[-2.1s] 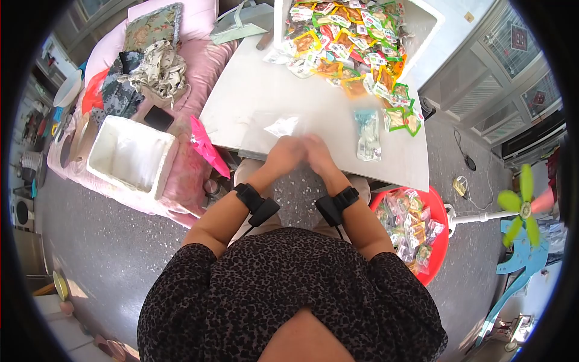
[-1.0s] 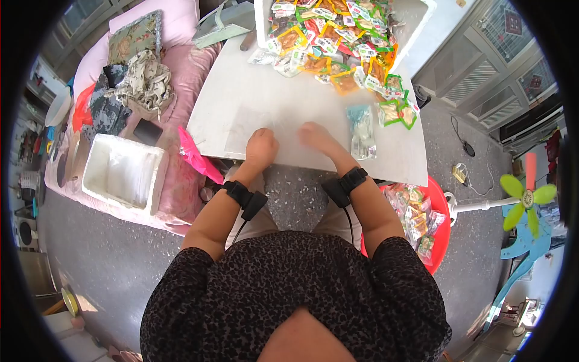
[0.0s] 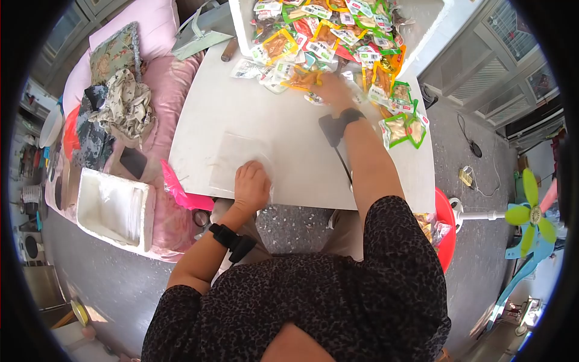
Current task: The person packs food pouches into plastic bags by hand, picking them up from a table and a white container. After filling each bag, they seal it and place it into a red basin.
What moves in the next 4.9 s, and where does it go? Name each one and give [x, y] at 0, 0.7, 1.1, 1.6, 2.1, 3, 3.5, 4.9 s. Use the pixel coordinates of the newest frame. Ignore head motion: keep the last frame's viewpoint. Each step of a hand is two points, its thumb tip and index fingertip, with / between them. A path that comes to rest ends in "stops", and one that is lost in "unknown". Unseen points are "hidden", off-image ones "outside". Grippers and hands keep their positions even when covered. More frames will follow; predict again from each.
teal and white food pouch: [362, 160] [362, 160] [360, 160] [343, 204] [293, 222] stops
orange-edged food pouch: [328, 118] [310, 151] stops
yellow-edged food pouch: [297, 77] [241, 133] stops
green-edged food pouch: [323, 80] [282, 147] stops
red and white food pouch: hidden hidden hidden hidden hidden [302, 28] [292, 73] [255, 105]
yellow pouch of brown meat: [275, 47] [275, 47] [275, 47] [275, 47] [275, 47] [275, 47] [259, 60] [217, 88]
green-edged food pouch: [404, 129] [397, 129] [371, 106] [365, 144] [365, 144] hidden hidden hidden
right hand: [312, 87]/[323, 82] [411, 93]/[423, 97] [370, 95]/[378, 98] [364, 94]/[371, 87] [357, 193]/[356, 183] [302, 37]/[316, 25] [302, 95]/[304, 82] [305, 72]/[310, 64]

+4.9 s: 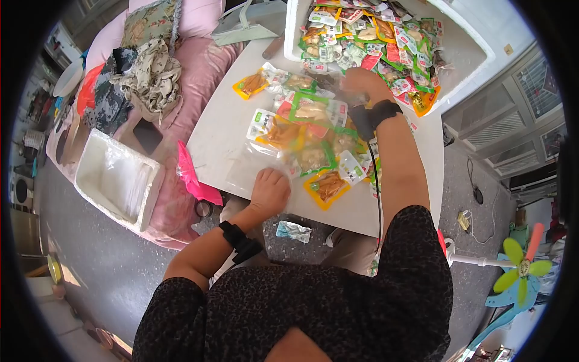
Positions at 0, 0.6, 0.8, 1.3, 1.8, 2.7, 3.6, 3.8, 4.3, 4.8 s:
teal and white food pouch: [294, 232] [294, 232] [294, 232] [294, 232] [294, 232] [294, 232] [294, 232] [290, 233] [280, 235] [270, 237]
green-edged pouch of pale strips: [318, 110] [313, 113] [304, 129] stops
right hand: [345, 91]/[351, 84] [299, 91]/[306, 87] [320, 80]/[323, 75] [338, 61]/[339, 55] [341, 58]/[340, 56] [383, 178]/[384, 171] [302, 230]/[302, 228] [304, 220]/[305, 218] [294, 217]/[295, 215] [275, 233]/[273, 229]

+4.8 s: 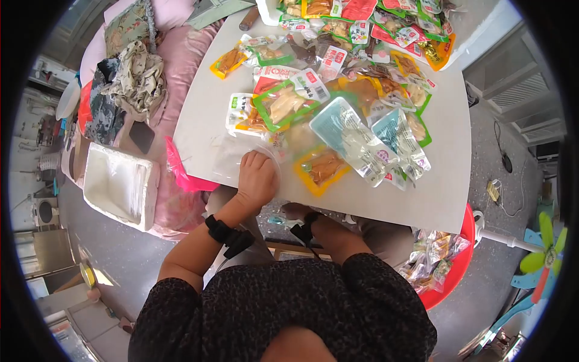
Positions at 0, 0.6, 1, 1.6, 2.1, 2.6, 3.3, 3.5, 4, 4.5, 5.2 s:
clear zip bag: [243, 157] [212, 160] [251, 167] [251, 173] [265, 178] [256, 183] [253, 212] [255, 213] [251, 214] [251, 191] [234, 181]
teal and white food pouch: [280, 220] [302, 262] [346, 218] [317, 217] [323, 206] [311, 236] [339, 212] [300, 194] [275, 205] [259, 191] [221, 196]
left hand: [274, 173]/[272, 166] [259, 185]/[258, 181] [291, 191]/[288, 185] [290, 190]/[287, 186] [303, 195]/[299, 191] [297, 199]/[294, 195] [298, 217]/[293, 211] [298, 208]/[294, 201] [289, 217]/[286, 209] [287, 215]/[285, 204] [278, 196]/[274, 193]
right hand: [286, 215]/[284, 210] [316, 257]/[309, 247] [368, 222]/[369, 204] [339, 206]/[332, 210] [333, 208]/[355, 190] [330, 217]/[331, 209] [360, 221]/[365, 214] [322, 207]/[325, 199] [323, 214]/[326, 208] [301, 211]/[303, 202] [312, 193]/[315, 180]

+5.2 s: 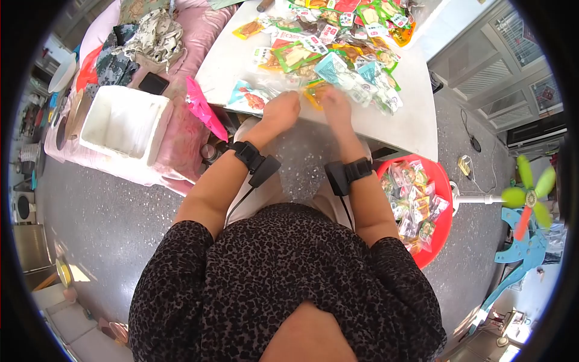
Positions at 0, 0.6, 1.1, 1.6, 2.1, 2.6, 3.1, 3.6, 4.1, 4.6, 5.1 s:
clear zip bag: [262, 91] [261, 91] [261, 92] [263, 93] [268, 90] [278, 86] [271, 89] stops
teal and white food pouch: [343, 78] [346, 76] [338, 89] [326, 124] [280, 89] [279, 83] [275, 85] [276, 86] [273, 86] [268, 85] hidden
teal and white food pouch: [379, 86] [379, 86] [379, 86] [379, 86] [379, 86] [379, 86] [375, 86] [388, 96] [337, 126] [297, 112] [298, 114]
right hand: [323, 98]/[324, 91] [359, 93]/[361, 86] [346, 105]/[343, 93] [344, 127]/[332, 116] [312, 106]/[308, 100] [307, 101]/[306, 99] [379, 95]/[383, 86] [390, 94]/[390, 89] [345, 114]/[338, 111] [309, 101]/[303, 96] [314, 117]/[310, 110]

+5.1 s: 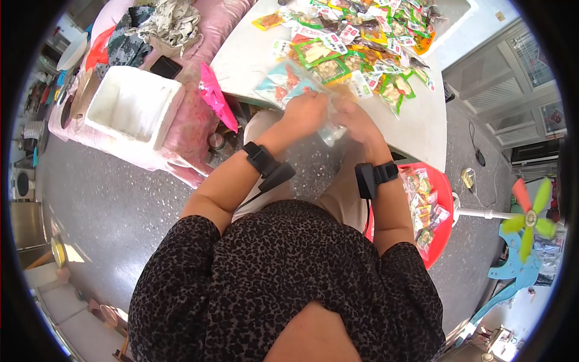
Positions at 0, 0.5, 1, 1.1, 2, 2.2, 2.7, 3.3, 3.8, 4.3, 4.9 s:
clear zip bag: [289, 86] [292, 88] [292, 84] [290, 81] [312, 66] [301, 74] [324, 89] [352, 119] [376, 123] [358, 171] [370, 185]
teal and white food pouch: [317, 111] [300, 90] hidden hidden hidden hidden hidden hidden hidden hidden hidden
left hand: [325, 107]/[319, 105] [324, 105]/[319, 103] [320, 115]/[318, 111] [318, 115]/[316, 107] [290, 67]/[290, 66] [290, 46]/[292, 48] [289, 61]/[291, 59] [329, 95]/[328, 92] [358, 104]/[358, 108] [363, 141]/[363, 146] [370, 182]/[378, 162]
right hand: [331, 116]/[327, 109] [328, 116]/[329, 109] [327, 105]/[325, 100] [322, 100]/[320, 94] [351, 87]/[359, 73] [341, 77]/[348, 59] [342, 68]/[342, 67] [393, 112]/[389, 111] [413, 127]/[410, 127] [361, 175]/[366, 154] [376, 182]/[376, 182]

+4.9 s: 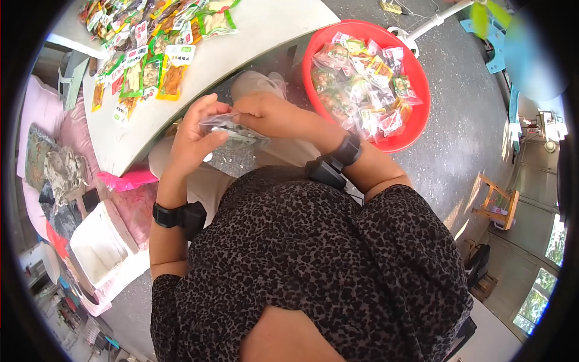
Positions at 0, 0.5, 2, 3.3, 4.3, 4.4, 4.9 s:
clear zip bag: [233, 129] [248, 137] [373, 29] hidden hidden hidden hidden
empty clear zip bag: hidden hidden hidden hidden [103, 237] [103, 236] [81, 241]
left hand: [224, 130]/[220, 102] [251, 157]/[251, 132] [209, 152]/[208, 148] [99, 230]/[95, 230] [109, 241]/[110, 241] [111, 242]/[112, 242] [89, 240]/[91, 238]
right hand: [235, 120]/[239, 118] [258, 141]/[244, 121] [368, 31]/[375, 28] [236, 96]/[232, 89] stops

